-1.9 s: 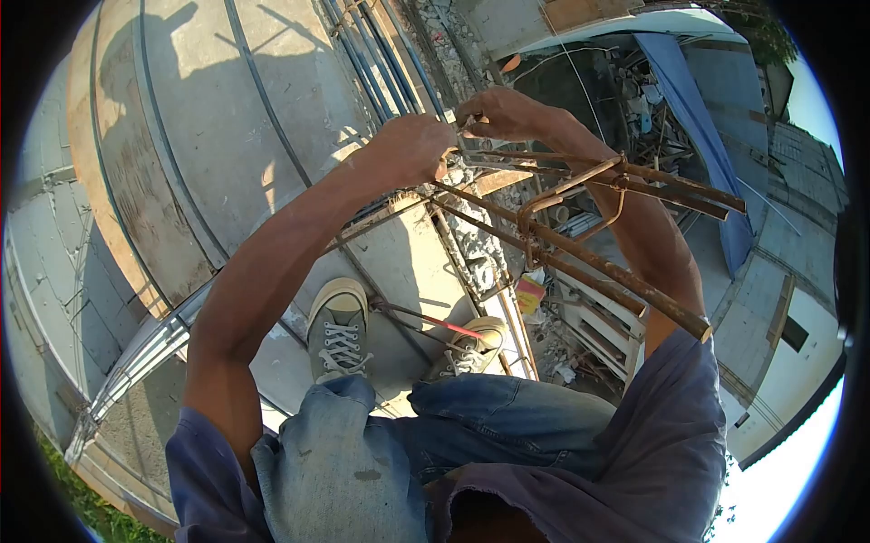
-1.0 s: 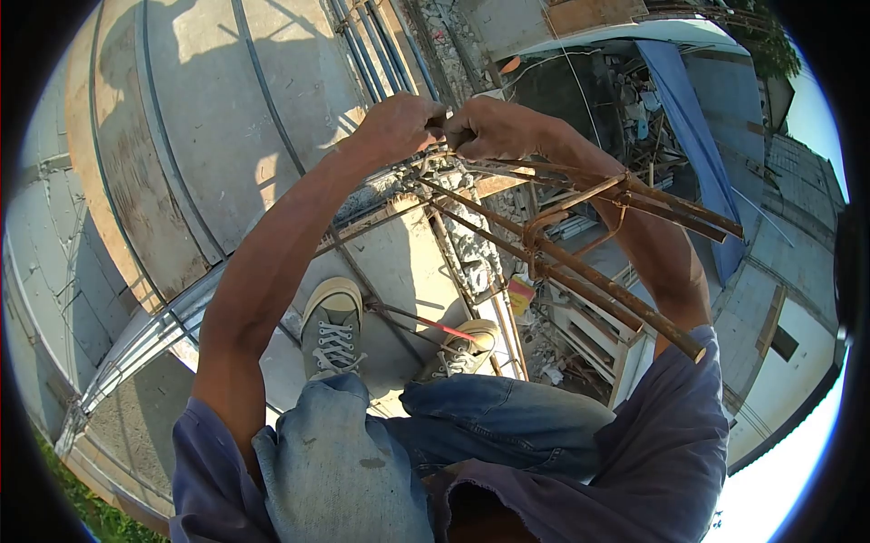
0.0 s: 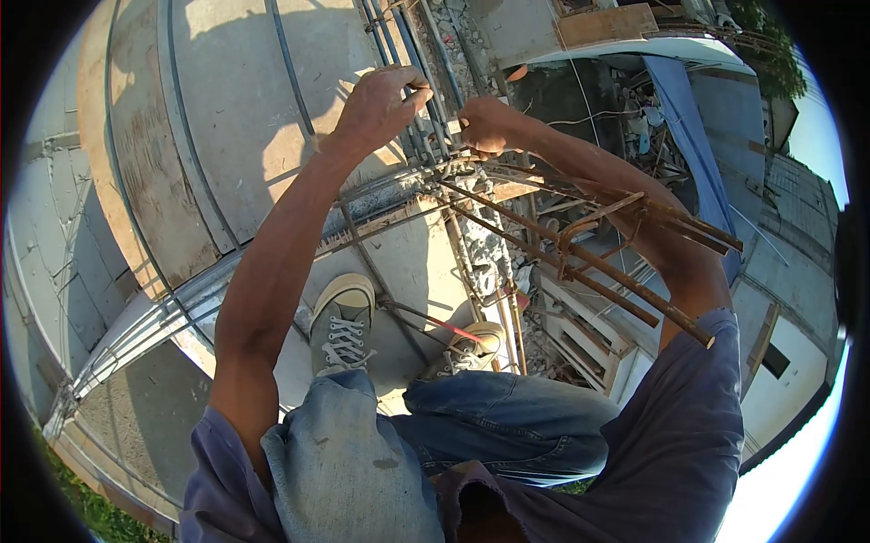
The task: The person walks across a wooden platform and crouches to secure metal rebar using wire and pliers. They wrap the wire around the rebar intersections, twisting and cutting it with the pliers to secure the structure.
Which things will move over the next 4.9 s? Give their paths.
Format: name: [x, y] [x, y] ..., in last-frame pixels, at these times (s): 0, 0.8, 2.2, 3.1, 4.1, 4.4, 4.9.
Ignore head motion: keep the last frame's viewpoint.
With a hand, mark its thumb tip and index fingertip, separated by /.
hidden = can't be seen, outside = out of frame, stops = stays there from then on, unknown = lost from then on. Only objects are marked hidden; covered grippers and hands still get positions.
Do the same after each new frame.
red-handled pliers: [427, 323] [427, 323] [427, 323] [498, 322] [539, 130] [513, 105] [494, 99]
thin tie wire: [446, 109] [428, 118] [506, 144] [521, 151] [513, 102] [519, 107] hidden
left hand: [428, 94]/[423, 86] [397, 104]/[395, 101] [483, 155]/[485, 141] [496, 152]/[485, 138] [507, 111]/[490, 109] [512, 113]/[499, 118] [509, 104]/[501, 107]
right hand: [474, 138]/[476, 140] [484, 149]/[472, 146] [725, 297]/[713, 281] [516, 353]/[515, 346] [606, 127]/[577, 130] [582, 104]/[558, 107] [525, 102]/[518, 112]

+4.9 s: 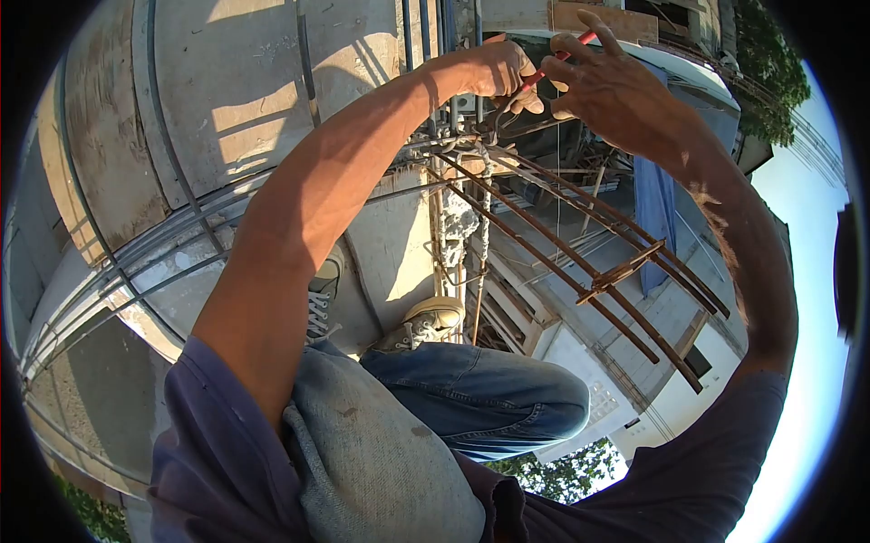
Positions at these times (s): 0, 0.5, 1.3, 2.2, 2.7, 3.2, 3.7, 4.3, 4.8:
red-handled pliers: [530, 90] [523, 99] [575, 118] [561, 76] [530, 71] [535, 71] [580, 96] [614, 87] [687, 296]
left hand: [533, 94]/[522, 94] [537, 99]/[538, 106] [582, 160]/[575, 151] [585, 123]/[558, 79] [571, 112]/[565, 111] [553, 97]/[548, 95] [593, 121]/[569, 125] [596, 131]/[585, 99] [465, 293]/[442, 276]
right hand: [571, 109]/[557, 114] [579, 108]/[569, 108] [605, 153]/[590, 120] [569, 72]/[562, 57] [546, 77]/[528, 49] [523, 55]/[503, 28] [584, 103]/[566, 72] [637, 135]/[615, 93] [667, 321]/[678, 284]

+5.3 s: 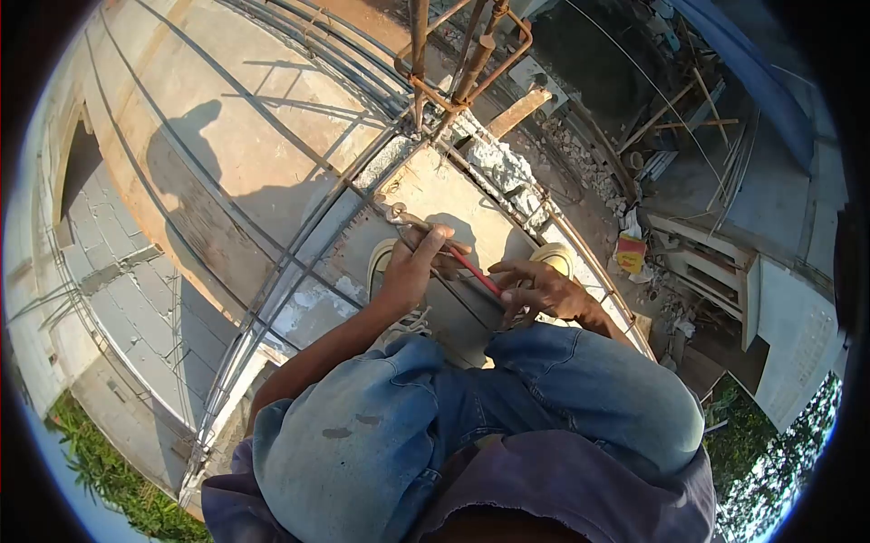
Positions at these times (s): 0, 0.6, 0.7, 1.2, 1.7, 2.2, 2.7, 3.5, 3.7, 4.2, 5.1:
red-handled pliers: [455, 258] [424, 260] [428, 267] [442, 241] [454, 237] [465, 224] [447, 226] stops
thin tie wire: hidden hidden hidden hidden hidden hidden [438, 220] [432, 255] [431, 261] hidden hidden
left hand: [438, 232]/[451, 236] [396, 235]/[414, 229] [413, 234]/[425, 230] [403, 217]/[439, 207] [403, 231]/[420, 248] [369, 218]/[393, 226] [300, 194]/[336, 187] [275, 188]/[293, 176] [276, 194]/[296, 180] [340, 169]/[320, 167] [335, 180]/[334, 169]
right hand: [506, 298]/[496, 275] [475, 343]/[464, 346] [481, 348]/[469, 348] [449, 296]/[452, 258] [477, 268]/[464, 235] [482, 259]/[472, 236] [478, 240]/[463, 246] [464, 266]/[456, 266] [466, 271]/[457, 271] [505, 247]/[503, 212] [530, 184]/[521, 181]

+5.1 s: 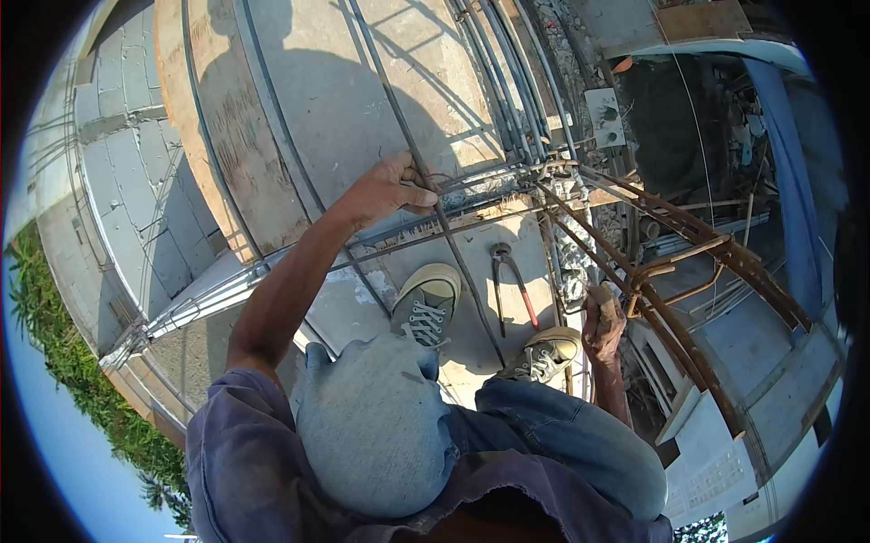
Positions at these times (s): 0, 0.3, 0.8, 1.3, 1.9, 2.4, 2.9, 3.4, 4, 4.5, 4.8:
thin tie wire: hidden hidden hidden hidden hidden [505, 260] [489, 242] [476, 227] [486, 224] [460, 206] [444, 201]
right hand: [596, 297]/[592, 291] [556, 312]/[552, 310] [608, 370]/[598, 360] [548, 310]/[539, 297] [505, 266]/[499, 243] [530, 296]/[521, 274] [474, 285]/[483, 266] [501, 262]/[492, 250] [507, 251]/[498, 241] [479, 223]/[479, 223] [465, 219]/[464, 201]

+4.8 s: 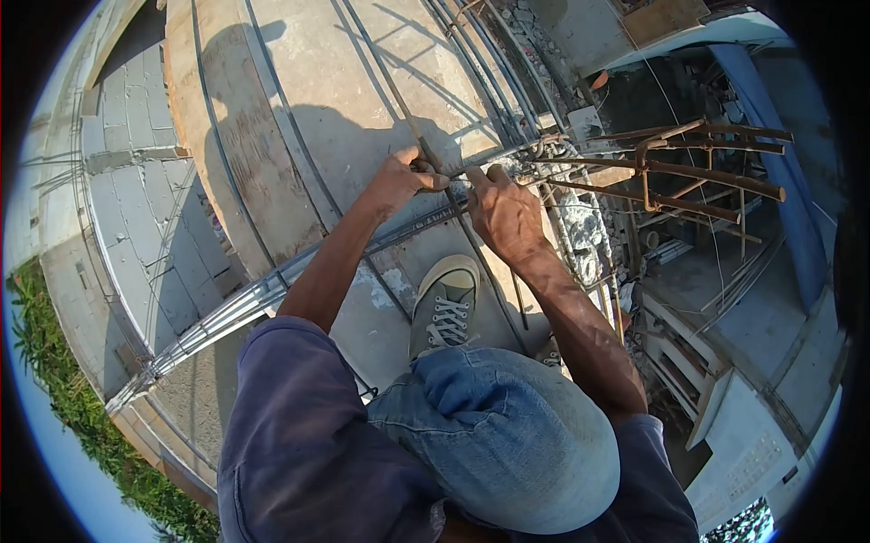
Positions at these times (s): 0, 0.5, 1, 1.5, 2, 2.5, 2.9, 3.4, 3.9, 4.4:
thin tie wire: [455, 176] [451, 176] [447, 175] [443, 175] [445, 176] [448, 183] [452, 178] [450, 178] [449, 177] [439, 209]
right hand: [476, 191]/[474, 176] [448, 179]/[433, 171] [443, 180]/[446, 171] [462, 174]/[445, 162] [450, 178]/[445, 162] [464, 187]/[463, 156] [471, 180]/[467, 168] [458, 182]/[442, 163] [458, 172]/[453, 161] [454, 185]/[439, 174]

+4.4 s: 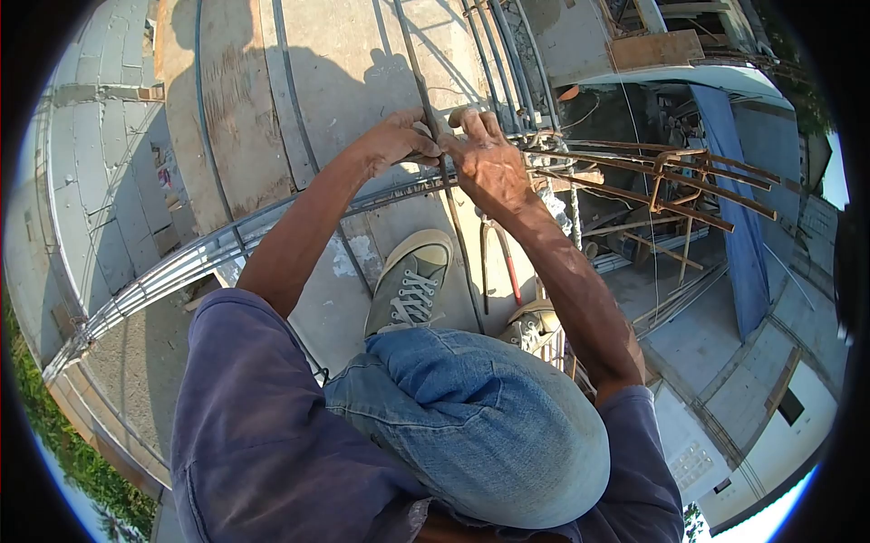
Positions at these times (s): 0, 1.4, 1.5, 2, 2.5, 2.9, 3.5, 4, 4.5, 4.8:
red-handled pliers: [498, 258] [498, 258] [498, 258] [497, 252] [496, 267] [546, 234] [504, 128] [484, 133] [502, 167] [493, 189]
thin tie wire: [438, 176] [450, 208] [452, 209] [451, 200] [453, 211] [457, 208] [453, 160] [442, 156] [430, 201] [443, 159]
right hand: [458, 155]/[445, 141] [461, 150]/[469, 146] [501, 156]/[511, 155] [486, 282]/[501, 258] [495, 301]/[484, 290] [565, 276]/[553, 252] [532, 148]/[506, 142] [506, 153]/[492, 145] [511, 184]/[532, 187] [497, 195]/[517, 216]

